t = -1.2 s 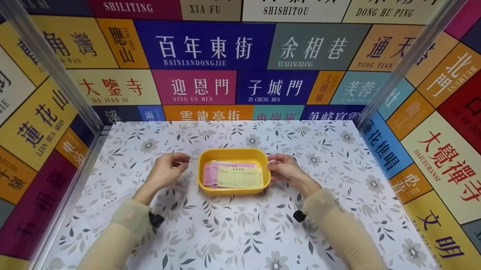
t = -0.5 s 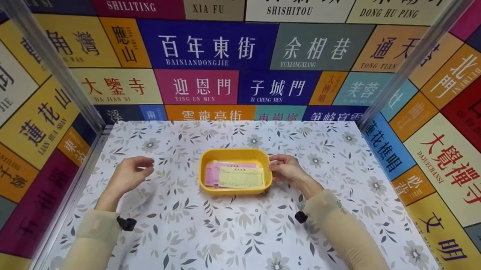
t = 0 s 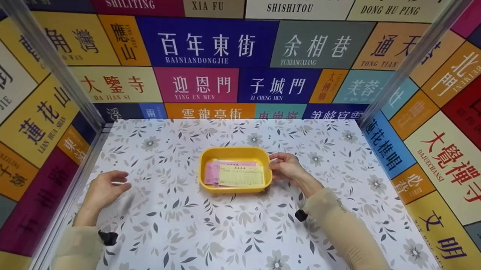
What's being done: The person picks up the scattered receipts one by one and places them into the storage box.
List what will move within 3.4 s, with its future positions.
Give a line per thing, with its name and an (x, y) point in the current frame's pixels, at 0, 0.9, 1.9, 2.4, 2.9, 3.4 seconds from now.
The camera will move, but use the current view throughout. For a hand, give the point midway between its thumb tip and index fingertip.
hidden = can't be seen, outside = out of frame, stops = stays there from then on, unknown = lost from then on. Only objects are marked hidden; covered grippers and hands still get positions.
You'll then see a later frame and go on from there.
white paper receipt: (123, 200) (120, 201) (119, 196) (119, 196) (120, 187) (132, 169)
left hand: (136, 176) (112, 199) (104, 197) (102, 191) (107, 187) (117, 169)

